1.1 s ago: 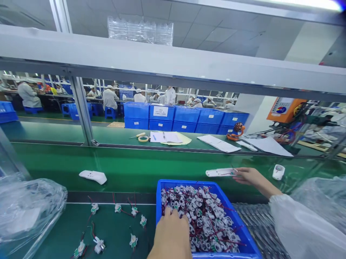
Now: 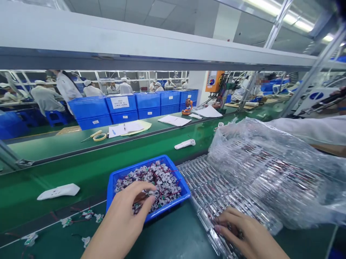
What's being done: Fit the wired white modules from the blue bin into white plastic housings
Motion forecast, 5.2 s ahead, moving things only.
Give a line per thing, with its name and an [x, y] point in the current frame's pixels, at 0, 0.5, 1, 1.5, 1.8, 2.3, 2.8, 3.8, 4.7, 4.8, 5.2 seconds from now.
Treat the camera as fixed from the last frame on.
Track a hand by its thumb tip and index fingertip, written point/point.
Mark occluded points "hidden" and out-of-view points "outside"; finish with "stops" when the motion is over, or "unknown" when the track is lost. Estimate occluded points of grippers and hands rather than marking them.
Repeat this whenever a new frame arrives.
white plastic housing: [58, 191] [58, 191] [58, 191] [58, 191] [58, 191] [58, 191] [58, 191] [58, 191] [153, 159] [152, 157] [138, 168]
wired white module: [148, 195] [148, 193] [144, 195] [147, 199] [137, 186] [120, 180] [129, 177] [143, 179] [191, 139] [188, 139] [171, 146]
slim silver cylinder with wires: [223, 227] [214, 188] [198, 174] [197, 173] [177, 168] [154, 180] [150, 177] [155, 178] hidden hidden hidden
left hand: [154, 193]/[156, 192] [150, 193]/[154, 187] [147, 197]/[153, 189] [149, 204]/[156, 197] [144, 187]/[146, 182] [127, 176]/[130, 178] [129, 179]/[133, 168] [136, 183]/[140, 185] [152, 159]/[150, 157] [151, 154]/[149, 152] [139, 170]/[138, 161]
right hand: [217, 222]/[214, 230] [212, 168]/[205, 176] [193, 171]/[189, 168] [191, 174]/[193, 178] [172, 160]/[174, 173] [133, 177]/[136, 196] [137, 175]/[135, 188] [135, 182]/[134, 185] [190, 138]/[186, 138] [187, 138]/[184, 139] [171, 144]/[169, 148]

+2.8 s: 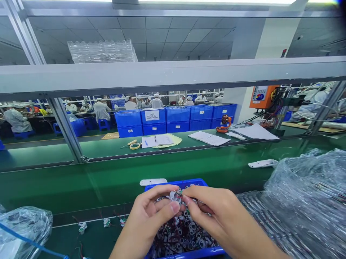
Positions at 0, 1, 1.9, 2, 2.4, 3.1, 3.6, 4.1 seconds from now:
white plastic housing: [154, 182] [154, 182] [188, 176] [187, 173] [179, 185] [180, 211] [176, 207] [175, 207]
wired white module: [176, 197] [191, 205] [250, 169] [246, 169] [225, 174] [192, 195] [189, 192] [188, 190]
left hand: [180, 201]/[179, 188] [186, 208]/[189, 211] [185, 177]/[182, 174] [185, 172]/[182, 169] [181, 190]/[177, 179] [175, 221]/[185, 202] [173, 215]/[181, 197] [173, 213]/[180, 198]
right hand: [184, 198]/[180, 212] [181, 204]/[179, 208] [249, 168]/[242, 166] [245, 168]/[239, 167] [227, 173]/[222, 176] [199, 190]/[198, 196] [193, 190]/[193, 195] [193, 186]/[193, 193]

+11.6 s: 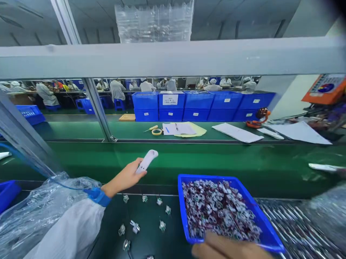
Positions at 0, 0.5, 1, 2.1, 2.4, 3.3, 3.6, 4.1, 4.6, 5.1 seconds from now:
white plastic housing: [146, 162] [179, 257] outside outside outside [302, 210] [264, 169] [274, 165] outside outside
wired white module: [150, 257] outside outside outside outside hidden hidden hidden hidden hidden
left hand: [147, 171]/[147, 164] outside/[159, 210] outside outside outside [223, 244]/[215, 220] [226, 221]/[225, 212] [219, 210]/[209, 195] [216, 204]/[213, 200] [217, 202]/[216, 200]
right hand: outside outside outside outside outside [298, 215]/[285, 198] [259, 169]/[260, 167] [265, 171]/[266, 163] outside outside/[320, 243]

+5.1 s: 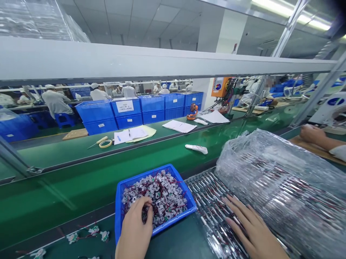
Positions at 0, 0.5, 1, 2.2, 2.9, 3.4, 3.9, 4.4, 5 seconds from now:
wired white module: [148, 206] [149, 208] [153, 211] [144, 245] outside outside outside outside outside
slim silver cylinder with wires: hidden hidden [228, 202] hidden outside outside outside outside outside
left hand: [149, 205]/[152, 202] [152, 205]/[156, 207] [155, 210]/[162, 214] [119, 241]/[124, 234] outside/[140, 258] outside outside outside/[135, 251] outside/[125, 240]
right hand: [231, 219]/[223, 199] [227, 214]/[219, 202] [223, 201]/[222, 201] unknown

